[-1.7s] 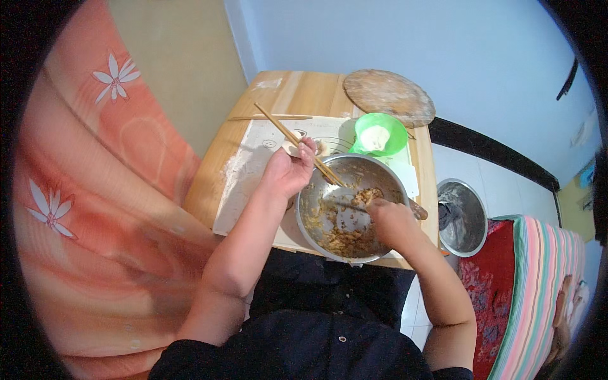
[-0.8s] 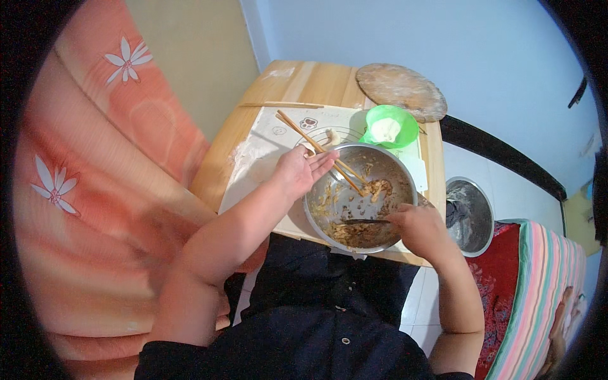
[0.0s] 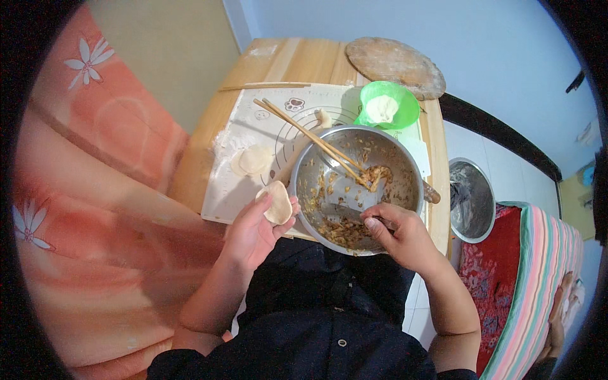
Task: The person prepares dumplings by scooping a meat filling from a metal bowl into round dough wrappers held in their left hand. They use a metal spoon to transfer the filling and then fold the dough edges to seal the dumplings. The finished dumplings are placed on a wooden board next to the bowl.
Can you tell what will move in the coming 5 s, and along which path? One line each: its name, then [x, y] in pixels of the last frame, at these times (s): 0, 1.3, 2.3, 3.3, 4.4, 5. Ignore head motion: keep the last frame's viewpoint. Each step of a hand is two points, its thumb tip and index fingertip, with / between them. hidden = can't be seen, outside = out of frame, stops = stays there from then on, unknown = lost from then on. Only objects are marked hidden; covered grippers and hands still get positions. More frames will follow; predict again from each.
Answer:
round dumpling wrapper: [276, 203] [284, 226] [323, 261] [330, 265] stops
flat metal filling spatula: [357, 215] [361, 238] [364, 231] [367, 267] [372, 269] [378, 266]
left hand: [266, 194]/[281, 189] [279, 219]/[293, 214] [309, 243]/[334, 246] [305, 236]/[341, 245] [317, 244]/[344, 246] [312, 239]/[344, 244]
right hand: [370, 223]/[366, 216] [392, 253]/[386, 245] [400, 237]/[390, 235] [407, 284]/[396, 274] [411, 302]/[407, 289] [417, 296]/[409, 285]

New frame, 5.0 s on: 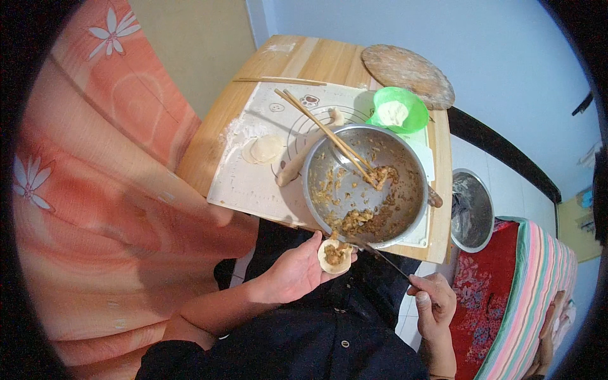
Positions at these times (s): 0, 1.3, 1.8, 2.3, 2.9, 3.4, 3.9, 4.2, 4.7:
flat metal filling spatula: [382, 259] [376, 263] [376, 265] [376, 259] [373, 251] [373, 254] [371, 255] [370, 252] [373, 246]
left hand: [317, 230]/[348, 237] [319, 228]/[350, 236] [318, 228]/[349, 237] [332, 244]/[349, 243] [338, 244]/[350, 244] [342, 242]/[351, 242] [343, 246]/[351, 241] [343, 246]/[351, 241] [342, 252]/[349, 246]
right hand: [418, 291]/[410, 280] [410, 294]/[404, 283] [413, 297]/[405, 287] [415, 289]/[406, 279] [408, 285]/[403, 272] [404, 286]/[398, 274] [397, 284]/[393, 272] [396, 281]/[393, 269] [406, 276]/[401, 264]

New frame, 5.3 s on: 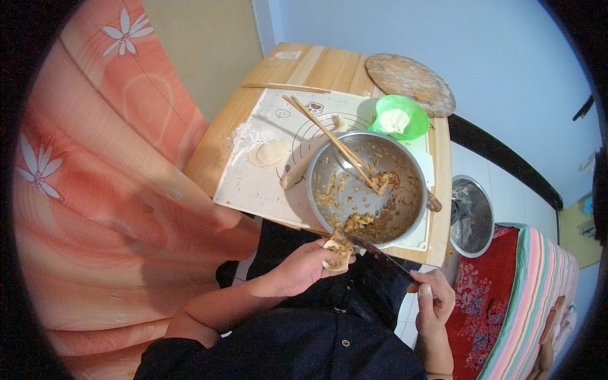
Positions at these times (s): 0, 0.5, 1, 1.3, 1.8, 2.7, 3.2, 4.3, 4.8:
round dumpling wrapper: [336, 256] [337, 258] [327, 260] [326, 259] [326, 256] [343, 210] [346, 195] [353, 203] [352, 205]
flat metal filling spatula: [382, 256] [373, 268] [369, 263] [386, 234] [381, 261] [382, 246] [390, 231] [398, 235] [402, 238]
left hand: [337, 249]/[349, 245] [323, 233]/[351, 240] [315, 234]/[344, 244] [312, 234]/[341, 245] [308, 230]/[340, 239] [318, 185]/[356, 192] [328, 180]/[355, 181] [333, 181]/[362, 181] [334, 181]/[365, 187]
right hand: [420, 285]/[410, 275] [407, 298]/[399, 288] [408, 286]/[399, 275] [421, 261]/[411, 253] [435, 284]/[421, 274] [401, 294]/[402, 276] [414, 283]/[409, 261] [419, 282]/[419, 263] [428, 283]/[432, 266]

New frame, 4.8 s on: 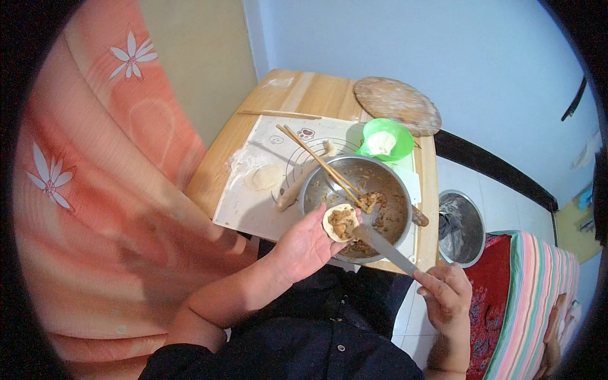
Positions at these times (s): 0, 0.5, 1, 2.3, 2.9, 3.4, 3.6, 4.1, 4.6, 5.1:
round dumpling wrapper: [341, 223] [349, 235] [350, 239] [325, 240] [353, 257] [355, 267] [355, 267] [363, 254] [351, 245] [351, 250]
flat metal filling spatula: [386, 249] [386, 261] [388, 261] [385, 232] [393, 237] stops
left hand: [324, 202]/[353, 206] [330, 209]/[362, 220] [331, 212]/[364, 223] [310, 219]/[336, 223] [342, 238]/[366, 240] [353, 265]/[368, 254] [354, 265]/[364, 239] [355, 247]/[366, 230] [348, 257]/[354, 226] [350, 265]/[352, 233]
right hand: [415, 289]/[416, 273] [425, 281]/[423, 271] [429, 277]/[425, 269] [408, 247]/[407, 238] [365, 283]/[360, 273] [356, 286]/[357, 274] [357, 277]/[360, 269] [370, 255]/[370, 249] [367, 263]/[374, 239] [368, 259]/[372, 251]

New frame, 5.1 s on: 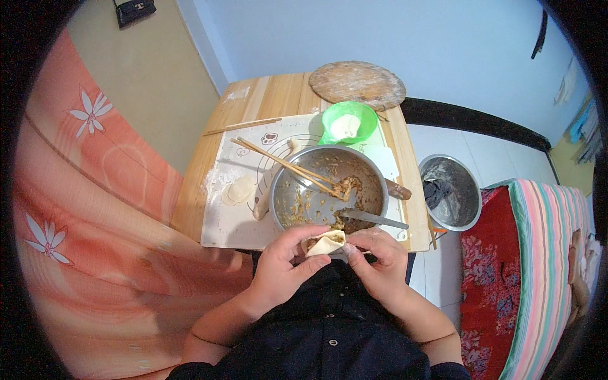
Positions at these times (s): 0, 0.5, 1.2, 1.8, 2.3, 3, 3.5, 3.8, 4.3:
round dumpling wrapper: [325, 243] [324, 249] [331, 258] [337, 259] [338, 263] [342, 260] [347, 244] [342, 247] [345, 249]
left hand: [327, 259]/[322, 226] [328, 264]/[327, 232] [336, 274]/[331, 250] [337, 275]/[336, 258] [339, 275]/[340, 259] [342, 270]/[343, 252] [346, 259]/[347, 226] [348, 264]/[347, 227] [339, 249]/[351, 231]
right hand: [345, 249]/[346, 240] [347, 254]/[349, 242] [348, 264]/[347, 247] [355, 264]/[356, 252] [355, 265]/[354, 256] [356, 260]/[354, 249] [357, 252]/[357, 237] [351, 258]/[347, 243] [354, 250]/[358, 239]

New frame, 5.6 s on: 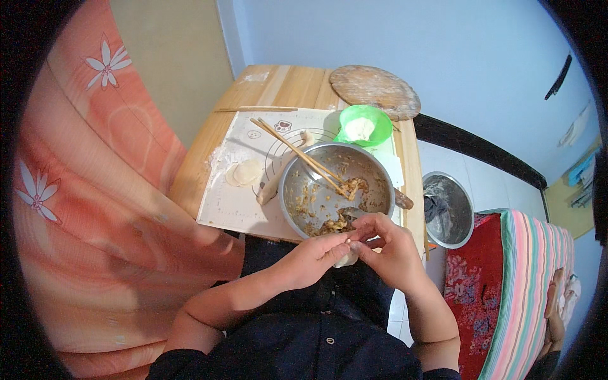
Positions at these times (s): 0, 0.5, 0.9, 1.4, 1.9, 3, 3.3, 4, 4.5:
round dumpling wrapper: [347, 256] [348, 253] [344, 251] [342, 254] [346, 247] [350, 241] [347, 239] [342, 236] [311, 243]
left hand: [347, 247]/[354, 238] [346, 246]/[355, 234] [342, 239]/[349, 225] [340, 241]/[346, 230] [339, 240]/[348, 224] [350, 250]/[358, 225] [347, 249]/[355, 223] [347, 242]/[354, 225] [313, 249]/[323, 229]
right hand: [355, 243]/[358, 224] [354, 236]/[353, 217] [354, 237]/[354, 214] [353, 242]/[352, 216] [357, 241]/[357, 222] [361, 239]/[366, 222] [361, 239]/[371, 219] [359, 242]/[373, 216] [355, 245]/[364, 218]

